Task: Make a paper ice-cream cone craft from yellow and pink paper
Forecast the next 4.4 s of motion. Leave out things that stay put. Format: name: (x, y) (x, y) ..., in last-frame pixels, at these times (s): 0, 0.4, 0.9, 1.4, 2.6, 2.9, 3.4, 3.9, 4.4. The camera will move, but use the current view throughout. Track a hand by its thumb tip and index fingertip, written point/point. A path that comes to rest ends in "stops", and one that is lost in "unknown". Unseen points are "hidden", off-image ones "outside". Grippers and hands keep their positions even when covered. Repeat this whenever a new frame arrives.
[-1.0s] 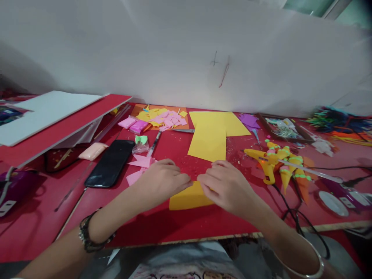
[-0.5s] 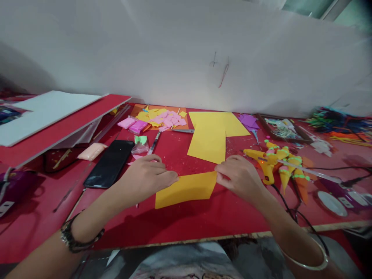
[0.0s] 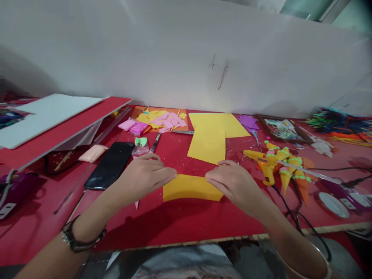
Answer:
yellow folding paper sheet: (192, 188) (194, 168) (188, 163) (193, 185) (192, 172) (188, 170) (193, 180) (195, 182) (201, 177)
left hand: (172, 175)/(169, 176) (171, 177)/(174, 175) (187, 177)/(184, 185) (199, 191)/(189, 194) (169, 164)/(172, 158) (171, 150)/(179, 135) (183, 142)/(172, 156) (184, 145)/(169, 158) (183, 144)/(173, 158)
right hand: (208, 179)/(205, 184) (217, 163)/(216, 169) (192, 187)/(200, 178) (188, 204)/(191, 189) (214, 162)/(209, 163) (209, 171)/(198, 164) (218, 167)/(210, 160) (216, 168)/(208, 164) (218, 166)/(211, 168)

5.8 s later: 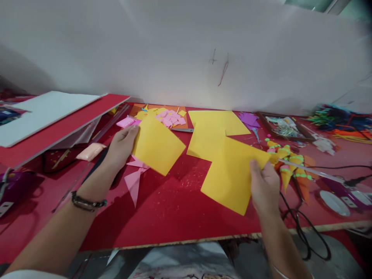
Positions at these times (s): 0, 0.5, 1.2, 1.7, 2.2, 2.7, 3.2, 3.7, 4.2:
yellow folding paper sheet: (234, 174) (202, 194) (196, 184) (200, 186) (195, 184) stops
yellow paper half sheet: (158, 144) (168, 140) (168, 143) stops
left hand: (140, 132)/(143, 137) (161, 144)/(154, 127) (187, 203)/(194, 175) (186, 202)/(193, 174) (190, 203)/(192, 171) (192, 199)/(190, 167) (193, 199)/(189, 166) (194, 205)/(188, 167) (192, 207)/(193, 181)
right hand: (253, 161)/(249, 154) (219, 176)/(219, 161) (214, 189)/(204, 182) (219, 192)/(215, 195) (201, 181)/(203, 184) (195, 176)/(198, 179) stops

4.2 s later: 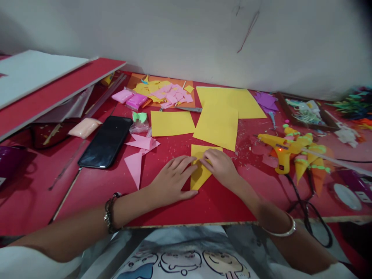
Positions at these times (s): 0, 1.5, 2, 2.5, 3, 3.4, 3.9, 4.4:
yellow folding paper sheet: (201, 167) (204, 165) (205, 165) (206, 162) (215, 168) (196, 185) (196, 174) (195, 170)
left hand: (198, 192)/(199, 166) (193, 197)/(202, 168) (191, 199)/(200, 169) (201, 187)/(201, 166) (189, 163)/(193, 160) (184, 185)/(195, 180) (184, 187)/(187, 184) (184, 181)/(176, 181)
right hand: (201, 159)/(205, 162) (234, 174)/(216, 171) (230, 164)/(222, 153) (220, 167)/(211, 152) (221, 182)/(222, 152) (215, 187)/(204, 181) (204, 188)/(201, 185) (199, 178)/(202, 177)

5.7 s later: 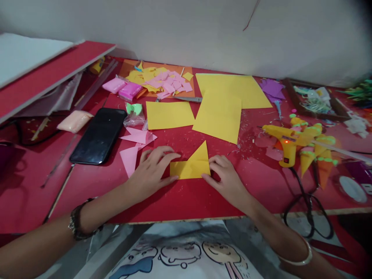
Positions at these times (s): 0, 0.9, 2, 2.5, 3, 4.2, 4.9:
yellow folding paper sheet: (194, 165) (195, 165) (195, 166) (202, 165) (200, 166) (198, 166) (191, 161)
small yellow paper strip: hidden hidden hidden hidden hidden (231, 175) (184, 99)
left hand: (176, 173)/(179, 159) (157, 181)/(180, 178) (186, 173)/(193, 163) (196, 171)/(198, 151) (198, 173)/(200, 148) (200, 172)/(201, 148) (178, 98)/(178, 109)
right hand: (204, 174)/(208, 175) (213, 173)/(215, 168) (212, 160)/(202, 164) (211, 155)/(207, 154) (210, 159)/(206, 157) (234, 178)/(230, 177) (197, 173)/(204, 148)

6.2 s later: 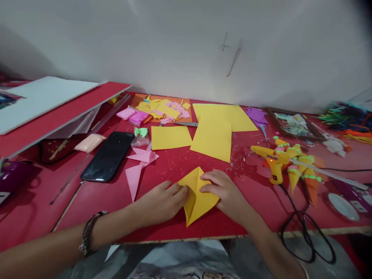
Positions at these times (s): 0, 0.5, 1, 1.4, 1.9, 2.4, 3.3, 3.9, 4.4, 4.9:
yellow folding paper sheet: (196, 194) (195, 184) (195, 183) (194, 183) (195, 182) (194, 182) (192, 180) (195, 183) (198, 182) (196, 180)
left hand: (179, 202)/(187, 197) (182, 199)/(185, 197) (184, 188)/(174, 192) (182, 184)/(172, 190) (181, 182)/(173, 187) (175, 189)/(187, 179) (171, 190)/(188, 178) (172, 190)/(188, 174) (179, 193)/(192, 173) (179, 185)/(189, 190)
right hand: (213, 192)/(200, 193) (212, 195)/(207, 196) (208, 185)/(215, 194) (209, 183)/(215, 191) (209, 182)/(214, 190) (208, 182)/(213, 189) (194, 199)/(181, 194) (245, 204)/(220, 192) (215, 196)/(212, 179) (208, 196)/(197, 191)

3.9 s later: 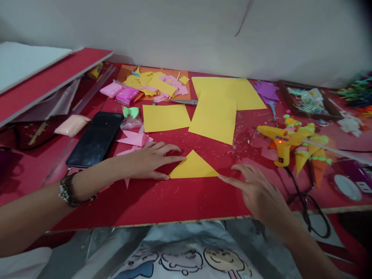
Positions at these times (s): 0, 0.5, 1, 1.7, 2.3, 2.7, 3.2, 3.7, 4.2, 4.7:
yellow folding paper sheet: (194, 167) (197, 166) (195, 164) (186, 167) (182, 144) (184, 137) (190, 152) (191, 151) (182, 151) (178, 147)
left hand: (168, 175)/(185, 158) (176, 178)/(190, 157) (176, 170)/(187, 175) (173, 180)/(164, 179) (180, 152)/(179, 161) (178, 148)/(180, 153) (180, 160)/(183, 158) (184, 172)/(188, 160) (183, 157)/(183, 151) (181, 155)/(183, 144)
right hand: (246, 188)/(221, 176) (215, 180)/(212, 163) (207, 181)/(195, 176) (202, 174)/(192, 170) (194, 156)/(193, 156) (194, 153)/(194, 145) (188, 163)/(185, 165) (186, 164)/(181, 158) (181, 164)/(178, 153) (190, 150)/(192, 138)

